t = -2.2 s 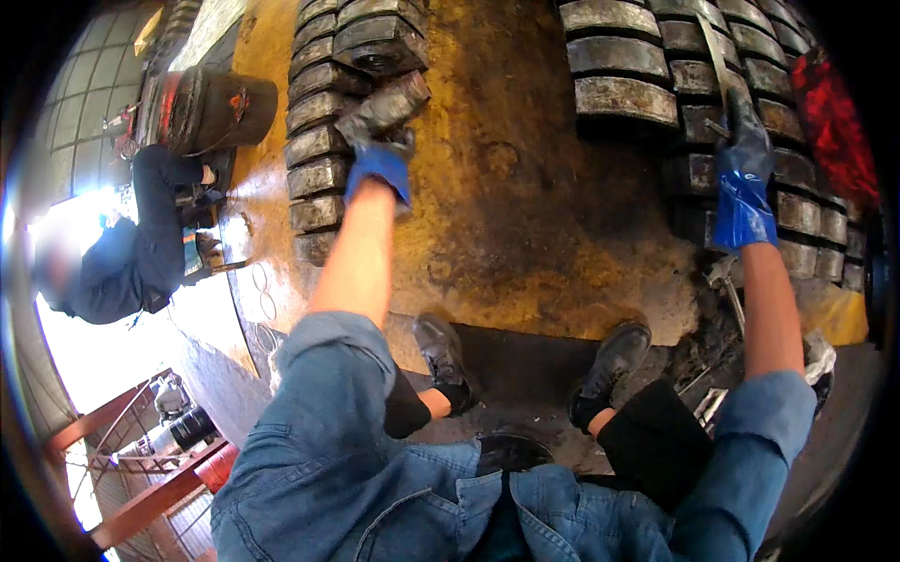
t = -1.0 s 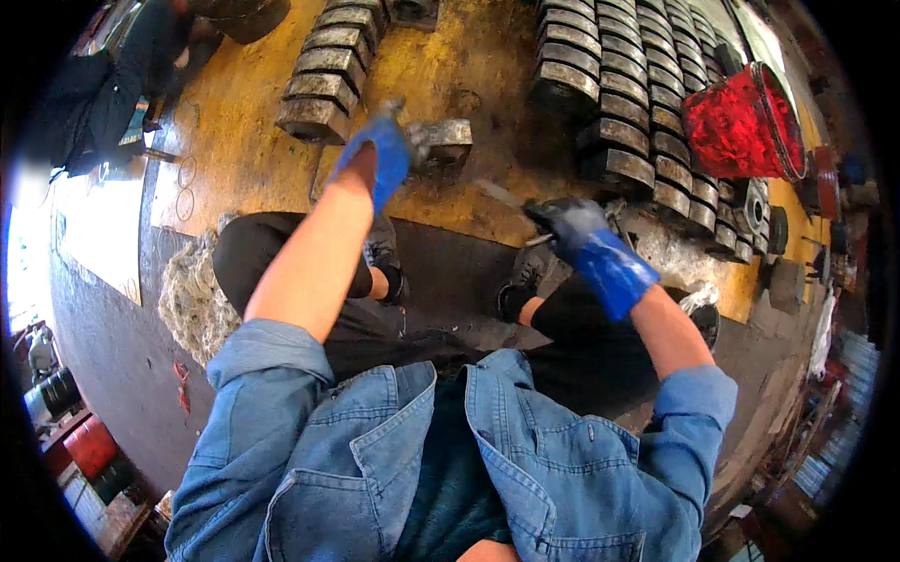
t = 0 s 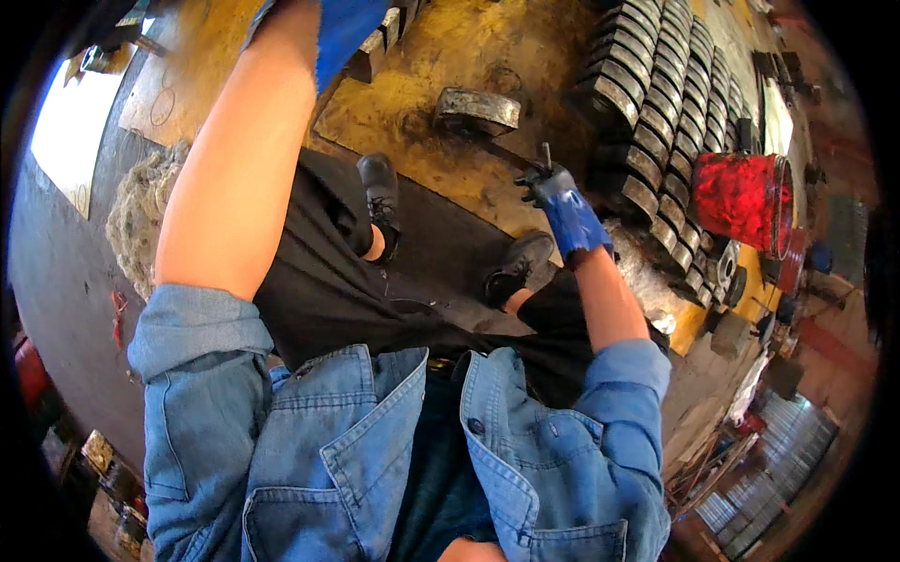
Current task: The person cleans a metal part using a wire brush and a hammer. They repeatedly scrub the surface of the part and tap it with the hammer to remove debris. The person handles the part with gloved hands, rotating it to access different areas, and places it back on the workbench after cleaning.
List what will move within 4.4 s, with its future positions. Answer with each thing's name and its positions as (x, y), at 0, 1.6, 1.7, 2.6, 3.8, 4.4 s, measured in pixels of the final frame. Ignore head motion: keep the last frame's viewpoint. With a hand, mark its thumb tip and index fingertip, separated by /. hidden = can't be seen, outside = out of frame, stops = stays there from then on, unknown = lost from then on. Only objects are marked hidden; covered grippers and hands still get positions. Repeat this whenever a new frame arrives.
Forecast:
flat metal scraper with cross rod: (517, 160) (539, 122) (539, 122) (491, 143) (502, 162) (502, 166)
right hand: (533, 175)/(528, 165) (589, 144)/(582, 145) (587, 148)/(581, 144) (508, 154)/(504, 153) (526, 184)/(513, 168) (517, 186)/(508, 166)

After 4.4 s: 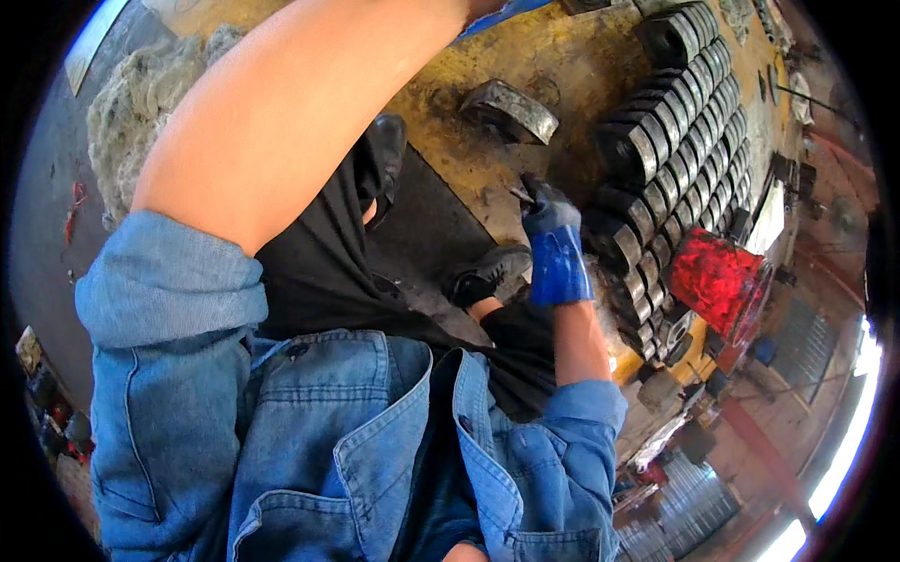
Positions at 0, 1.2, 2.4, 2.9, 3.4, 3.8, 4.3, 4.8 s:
flat metal scraper with cross rod: (520, 174) (509, 153) (501, 135) (528, 154) (561, 179) (553, 164) (535, 148) (516, 133)
left hand: outside (549, 141)/(560, 123) (475, 169)/(480, 162) (523, 147)/(526, 138) (561, 157)/(560, 157) (546, 150)/(548, 141) (482, 135)/(488, 122) (490, 138)/(505, 130)
right hand: (528, 199)/(526, 177) (523, 177)/(516, 168) (495, 173)/(495, 171) (510, 163)/(512, 159) (593, 183)/(602, 162) (640, 286)/(646, 276) (469, 328)/(463, 330) (496, 329)/(499, 329)

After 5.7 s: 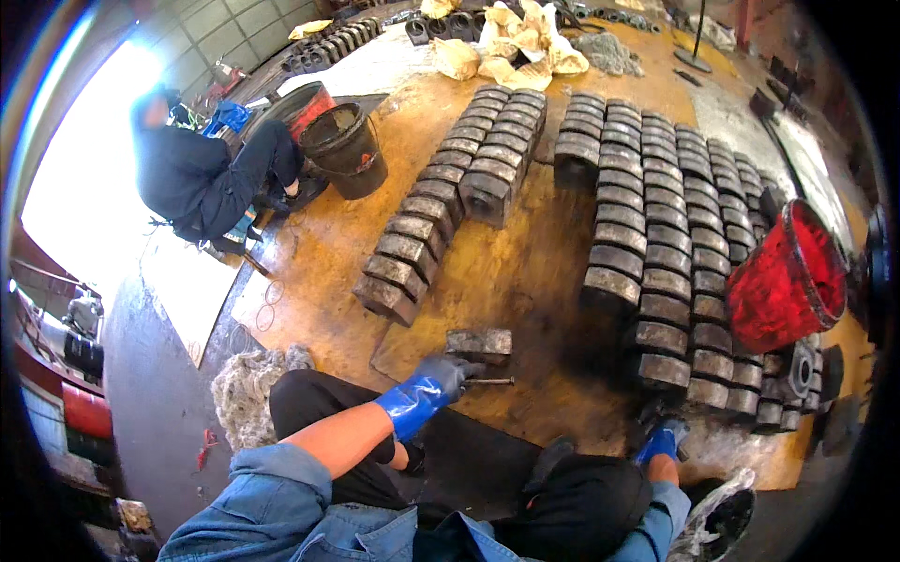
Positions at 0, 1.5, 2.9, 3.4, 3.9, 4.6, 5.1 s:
flat metal scraper with cross rod: (480, 377) (492, 381) (492, 379) (501, 388) (509, 396) (480, 382) (495, 383)
hammer: (655, 417) (506, 402) (500, 410) (522, 402) (530, 423) (510, 420) (618, 409)
left hand: (460, 385)/(480, 368) (476, 388)/(480, 385) (478, 383)/(479, 381) (486, 386)/(486, 385) (489, 397)/(490, 389) (463, 392)/(469, 384) (483, 407)/(484, 401)
right hand: (658, 443)/(669, 434) (489, 418)/(500, 426) (485, 415)/(487, 396) (512, 412)/(513, 397) (510, 425)/(524, 405) (492, 424)/(501, 427) (632, 412)/(641, 410)

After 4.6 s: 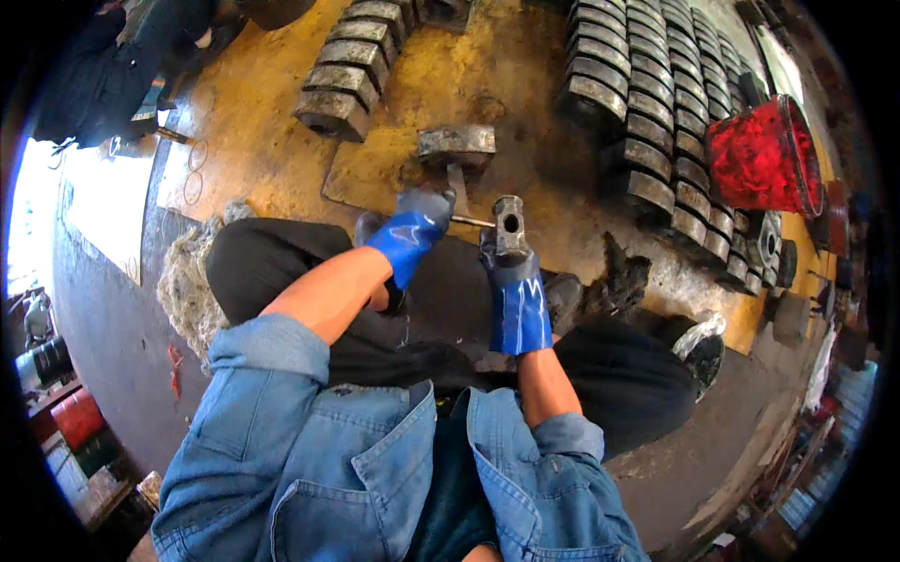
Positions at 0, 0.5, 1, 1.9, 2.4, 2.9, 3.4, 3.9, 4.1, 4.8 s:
square metal bearing housing: (456, 148) (456, 148) (456, 148) (458, 151) (462, 170) (439, 189) (433, 164) stops
flat metal scraper with cross rod: (457, 191) (477, 190) (472, 189) (559, 162) (568, 165) (564, 163) (535, 139) (497, 133) (461, 119) (538, 67)
hammer: (509, 228) (602, 224) hidden hidden hidden hidden hidden hidden hidden hidden
dark metal ring: hidden hidden (427, 126) (427, 126) (427, 126) (427, 126) (427, 126) (449, 130) (418, 119) (436, 32)
left hand: (440, 204)/(443, 195) (467, 217)/(465, 212) (482, 227)/(481, 225) (420, 154)/(418, 134) (434, 185)/(432, 171) (401, 204)/(400, 194) (398, 116)/(398, 115) (450, 148)/(445, 143) (426, 129)/(422, 126) (423, 36)/(425, 35)
right hand: (488, 234)/(493, 239) (614, 229)/(622, 229) (516, 241)/(514, 201) (588, 196)/(583, 174) (595, 199)/(591, 176) (590, 202)/(586, 180) (563, 146)/(553, 152) (513, 130)/(503, 137) (482, 120)/(473, 129) (582, 108)/(571, 102)

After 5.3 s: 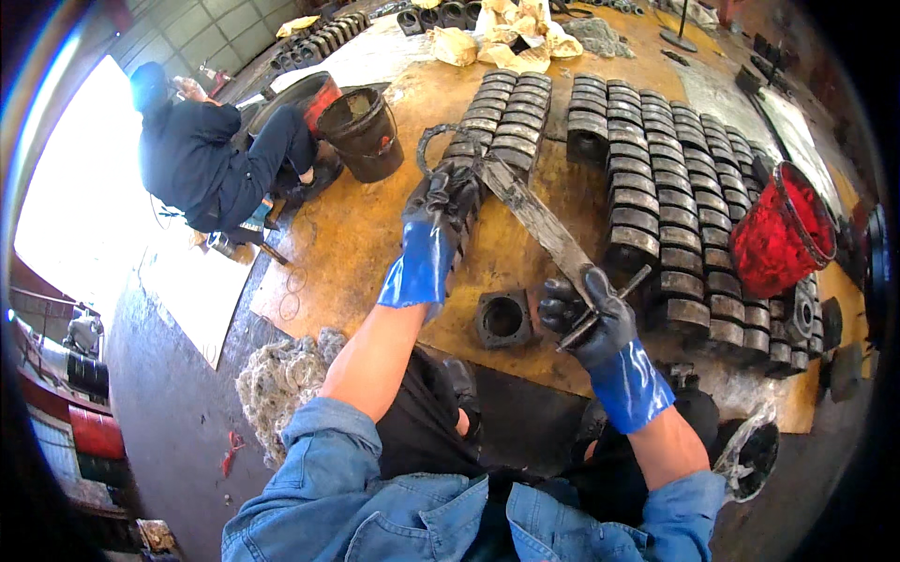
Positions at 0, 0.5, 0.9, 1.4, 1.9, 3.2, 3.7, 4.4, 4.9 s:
flat metal scraper with cross rod: (539, 222) (543, 225) (551, 218) (570, 231) (552, 239) (578, 239) (552, 235) (581, 251) (584, 259)
dark metal ring: (449, 150) (465, 155) (475, 164) (497, 194) (495, 199) (521, 208) (515, 215) (503, 214) (503, 223)
left hand: (454, 176)/(458, 164) (477, 184)/(476, 166) (468, 189)/(473, 178) (491, 204)/(492, 194) (486, 212)/(492, 202) (504, 223)/(507, 212) (507, 225)/(511, 220) (479, 217)/(484, 208) (479, 227)/(482, 222)
right hand: (596, 271)/(571, 265) (590, 268)/(561, 268) (604, 262)/(575, 262) (615, 266)/(597, 263) (586, 284)/(577, 276) (604, 270)/(587, 264) (585, 285)/(580, 276) (610, 291)/(607, 284) (611, 288)/(606, 291)

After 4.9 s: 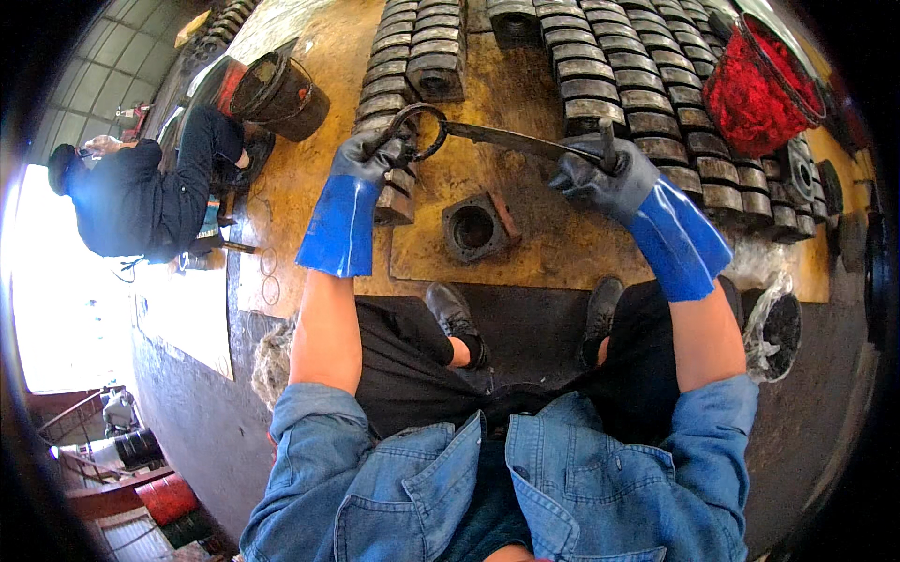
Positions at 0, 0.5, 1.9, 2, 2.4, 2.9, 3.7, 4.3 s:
flat metal scraper with cross rod: (520, 142) (521, 145) (510, 136) (511, 132) (510, 126) (511, 130) (523, 115) (524, 142)
dark metal ring: (418, 132) (417, 136) (397, 103) (397, 100) (399, 101) (429, 128) (423, 140) (422, 124)
left hand: (397, 145)/(399, 138) (394, 145)/(396, 138) (380, 124)/(393, 112) (387, 125)/(397, 112) (383, 127)/(393, 109) (405, 138)/(410, 130) (404, 147)/(407, 136) (415, 175)/(417, 137)
right hand: (563, 168)/(560, 173) (572, 153)/(566, 168) (577, 149)/(554, 154) (576, 148)/(553, 152) (575, 144)/(551, 149) (574, 145)/(554, 149) (591, 150)/(583, 148) (583, 158)/(573, 154)

